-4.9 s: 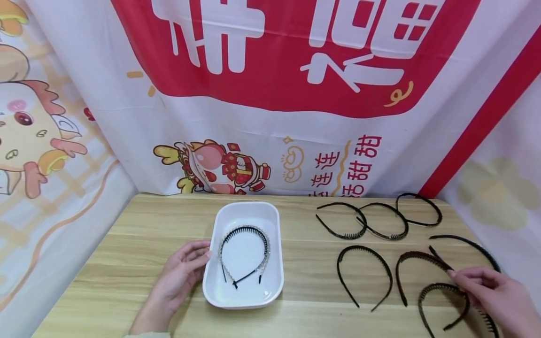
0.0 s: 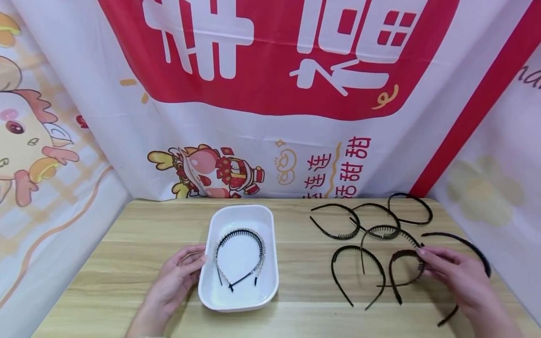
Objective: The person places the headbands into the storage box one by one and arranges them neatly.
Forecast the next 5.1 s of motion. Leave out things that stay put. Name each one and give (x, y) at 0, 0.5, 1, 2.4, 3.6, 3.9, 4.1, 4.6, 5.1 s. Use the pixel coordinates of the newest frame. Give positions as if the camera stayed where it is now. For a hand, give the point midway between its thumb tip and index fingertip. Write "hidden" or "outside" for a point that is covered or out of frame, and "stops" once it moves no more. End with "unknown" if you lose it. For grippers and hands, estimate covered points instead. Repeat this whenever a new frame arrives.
thin black comb-tooth headband: (392, 255) (371, 251) (358, 251) (333, 243) (305, 241) (296, 241) (290, 242) (264, 245) (249, 246)
right hand: (415, 252) (393, 247) (380, 245) (353, 235) (324, 232) (315, 231) (308, 231) (284, 231) (266, 229)

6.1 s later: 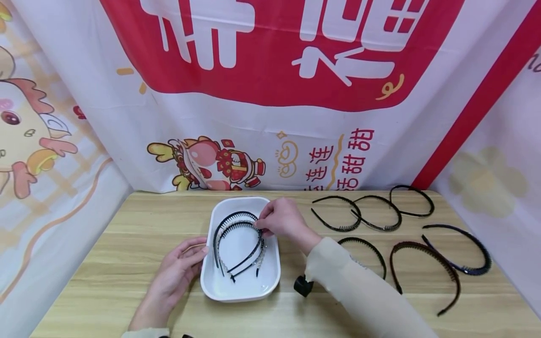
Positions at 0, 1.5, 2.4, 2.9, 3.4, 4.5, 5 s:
right hand: (253, 225) (255, 225) (257, 226) (257, 226) (254, 224) (275, 226) (292, 231)

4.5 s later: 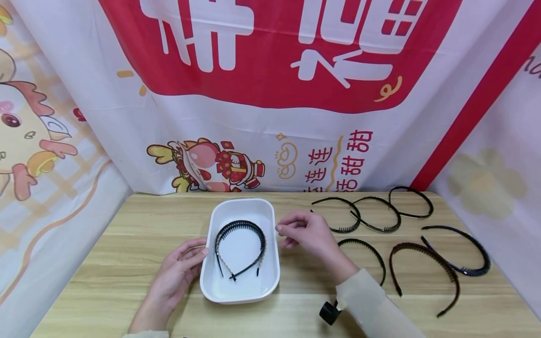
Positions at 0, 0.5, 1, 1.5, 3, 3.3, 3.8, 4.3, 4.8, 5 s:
right hand: (274, 227) (292, 233) (317, 234) (341, 241) (372, 251) stops

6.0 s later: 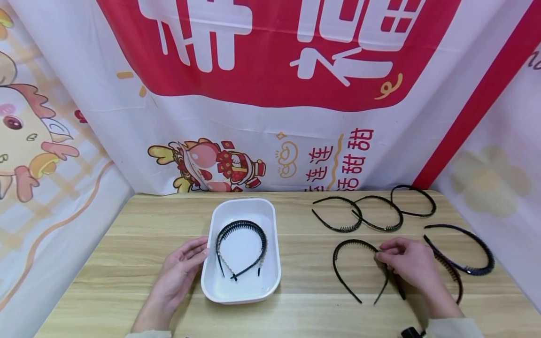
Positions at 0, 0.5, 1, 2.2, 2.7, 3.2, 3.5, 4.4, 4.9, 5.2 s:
black short-toothed headband: (360, 269) (360, 264) (363, 249) (371, 232) (366, 235) (355, 235) (344, 233) (301, 231) (280, 229) (263, 232)
right hand: (374, 251) (375, 248) (378, 239) (382, 233) (380, 233) (371, 230) (359, 227) (318, 217) (295, 213) (278, 214)

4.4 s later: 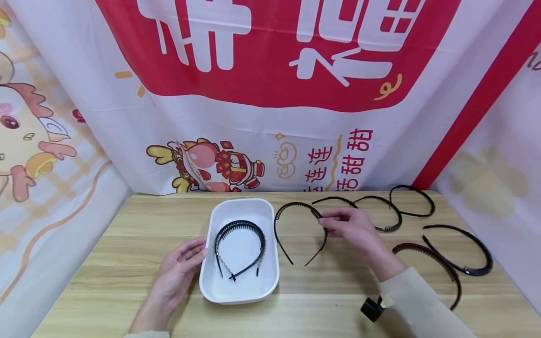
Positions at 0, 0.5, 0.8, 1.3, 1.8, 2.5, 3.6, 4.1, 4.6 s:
black short-toothed headband: (300, 231) (279, 229) (262, 233) (250, 238) (244, 236) (238, 242) (238, 245) stops
right hand: (317, 217) (294, 213) (277, 214) (263, 217) (257, 216) (248, 220) (250, 224) (250, 222) (246, 215)

